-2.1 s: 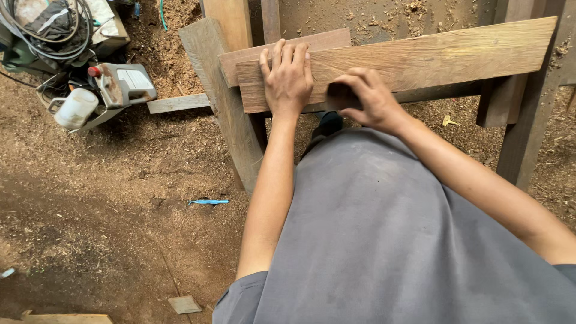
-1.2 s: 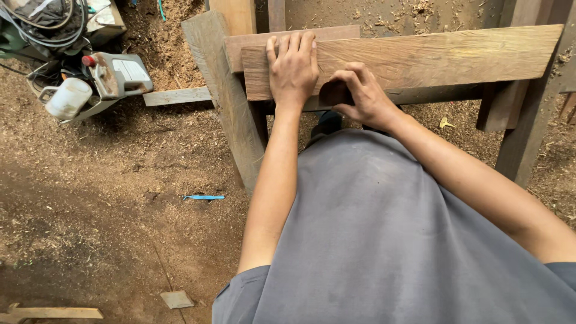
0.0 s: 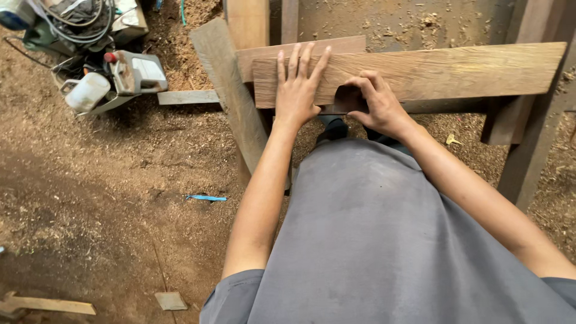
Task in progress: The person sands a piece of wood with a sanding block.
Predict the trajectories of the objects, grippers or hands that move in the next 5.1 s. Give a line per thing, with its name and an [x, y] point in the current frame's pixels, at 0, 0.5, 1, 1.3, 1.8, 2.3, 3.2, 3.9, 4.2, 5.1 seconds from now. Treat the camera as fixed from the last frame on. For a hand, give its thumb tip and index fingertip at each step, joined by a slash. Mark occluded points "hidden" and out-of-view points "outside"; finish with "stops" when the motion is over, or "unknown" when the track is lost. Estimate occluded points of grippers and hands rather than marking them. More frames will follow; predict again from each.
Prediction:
dark folded sandpaper: [348, 99] [371, 98] [404, 95] [400, 86] [430, 91] [447, 86] [452, 71] [499, 60] [449, 76] [448, 75]
left hand: [316, 111]/[328, 49] [318, 106]/[329, 49] [333, 121]/[327, 54] [375, 76]/[371, 44] [394, 75]/[394, 49] [423, 72]/[425, 50] [424, 69]/[420, 53] [422, 67]/[417, 52] [423, 65]/[420, 50] [423, 61]/[423, 47]
right hand: [352, 116]/[351, 83] [370, 115]/[372, 82] [396, 114]/[410, 76] [395, 102]/[405, 89] [432, 110]/[427, 102] [451, 100]/[453, 91] [454, 86]/[453, 80] [489, 66]/[484, 60] [456, 90]/[454, 88] [454, 88]/[451, 83]

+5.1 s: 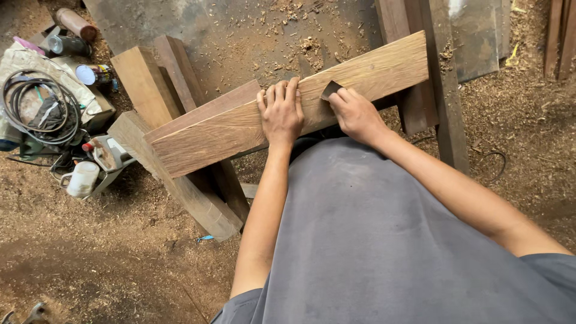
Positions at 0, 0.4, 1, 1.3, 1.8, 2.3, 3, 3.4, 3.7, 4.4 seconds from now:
long wooden plank: [294, 106] [292, 107] [292, 107] [291, 107] [306, 103] [303, 105] [299, 104] [298, 103] stops
dark folded sandpaper: [331, 92] [380, 55] [327, 90] [393, 49] [328, 88] [313, 101] [306, 105] [306, 103] [328, 70] [293, 100]
left hand: [297, 92]/[294, 78] [298, 91]/[295, 78] [298, 90]/[295, 77] [300, 94]/[295, 78] [296, 103]/[284, 82] [287, 103]/[281, 84] [284, 102]/[279, 84] [283, 100]/[277, 82] [282, 102]/[276, 82] [268, 105]/[259, 86]
right hand: [341, 101]/[338, 98] [381, 64]/[379, 62] [345, 100]/[339, 94] [394, 58]/[394, 54] [337, 100]/[334, 94] [328, 111]/[324, 107] [321, 108]/[316, 105] [323, 111]/[316, 110] [333, 84]/[329, 82] [314, 105]/[303, 100]

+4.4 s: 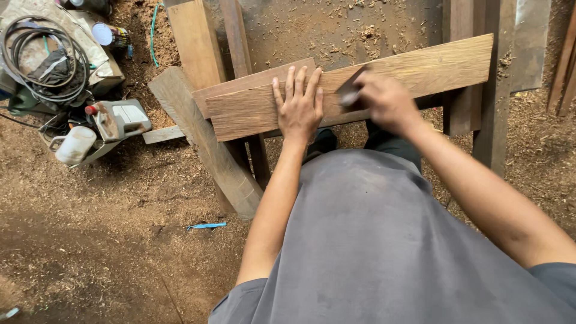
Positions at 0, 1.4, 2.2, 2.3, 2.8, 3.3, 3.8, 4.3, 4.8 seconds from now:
long wooden plank: [351, 90] [344, 90] [346, 87] [346, 88] [353, 87] [353, 88] [338, 97] [337, 96] [341, 91]
dark folded sandpaper: [352, 88] [342, 78] [366, 65] [338, 92] [361, 88] [343, 104] [296, 98] [295, 101] [338, 107]
left hand: [321, 89]/[317, 69] [309, 94]/[312, 68] [310, 93]/[313, 68] [313, 92]/[313, 66] [311, 91]/[315, 70] [310, 88]/[314, 68] [266, 97]/[257, 79] [268, 96]/[262, 79] [320, 126]/[306, 71]
right hand: [372, 97]/[363, 90] [344, 96]/[341, 82] [366, 85]/[367, 76] [347, 104]/[346, 95] [369, 97]/[369, 88] [358, 111]/[352, 102] [311, 108]/[302, 100] [307, 111]/[298, 101] [350, 117]/[344, 107]

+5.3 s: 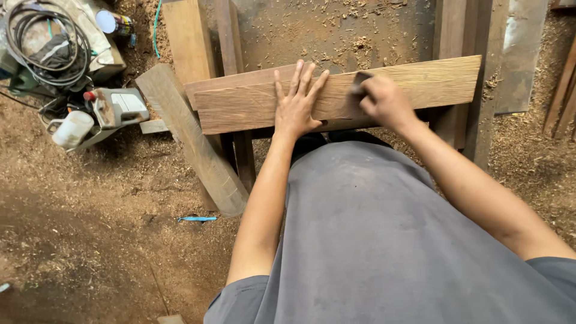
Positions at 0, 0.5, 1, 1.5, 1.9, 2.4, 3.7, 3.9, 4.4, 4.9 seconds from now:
long wooden plank: [337, 95] [340, 94] [339, 93] [334, 94] [328, 95] [328, 98] [338, 100] [346, 102] [349, 101] [361, 104]
dark folded sandpaper: [359, 86] [382, 68] [377, 79] [378, 83] [366, 76] [289, 104] [352, 89] [432, 88] [424, 91] [376, 97]
left hand: [320, 127]/[327, 71] [322, 125]/[327, 72] [322, 123]/[327, 70] [321, 125]/[325, 73] [308, 109]/[290, 72] [256, 92]/[254, 78] [318, 136]/[312, 81] [328, 135]/[318, 81] [342, 133]/[355, 79] [349, 130]/[366, 81]
right hand: [366, 97]/[365, 88] [380, 87]/[382, 78] [379, 91]/[377, 83] [381, 97]/[379, 89] [369, 90]/[370, 82] [298, 117]/[294, 108] [354, 105]/[355, 98] [424, 95]/[427, 90] [424, 106]/[424, 99] [392, 110]/[382, 103]

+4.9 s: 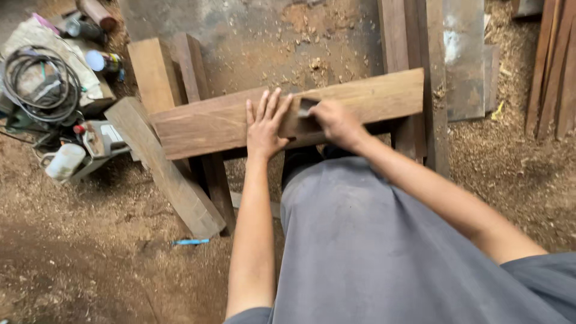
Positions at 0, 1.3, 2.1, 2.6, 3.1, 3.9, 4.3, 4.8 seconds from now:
long wooden plank: [293, 115] [285, 114] [292, 81] [291, 85] [289, 117] [275, 130] [264, 131] [254, 129]
dark folded sandpaper: [308, 108] [361, 115] [388, 67] [389, 63] [384, 96] [305, 114] [274, 119] [256, 122]
left hand: [290, 140]/[290, 95] [288, 119]/[311, 90] [304, 95]/[302, 63] [291, 84]/[302, 65] [292, 115]/[300, 102] [275, 153]/[250, 115] [236, 159]/[207, 120] [199, 134]/[203, 129]
right hand: [324, 119]/[314, 113] [368, 128]/[367, 121] [392, 86]/[393, 81] [390, 81]/[392, 78] [382, 113]/[386, 110] [315, 123]/[311, 117] [283, 126]/[277, 120] [266, 131]/[263, 128]

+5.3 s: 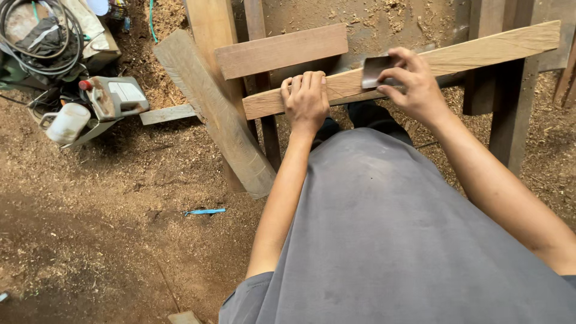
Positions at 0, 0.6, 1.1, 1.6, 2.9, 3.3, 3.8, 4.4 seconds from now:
long wooden plank: [400, 70] [400, 72] [398, 75] [397, 76] [404, 81] [404, 79] [408, 80] [411, 75]
dark folded sandpaper: [376, 72] [358, 81] [359, 83] [357, 82] [397, 80] [431, 71] stops
left hand: [322, 81]/[321, 76] [321, 81]/[319, 78] [320, 80]/[318, 79] [321, 80]/[318, 80] [346, 67]/[347, 60] [358, 58]/[354, 54] [372, 58]/[369, 54] [378, 53]/[372, 48]
right hand: [378, 90]/[384, 83] [363, 99]/[359, 63] [364, 100]/[359, 65] [363, 101]/[354, 62] [400, 98]/[400, 60] [433, 89]/[433, 50] [435, 92]/[431, 50] [438, 85]/[431, 46]

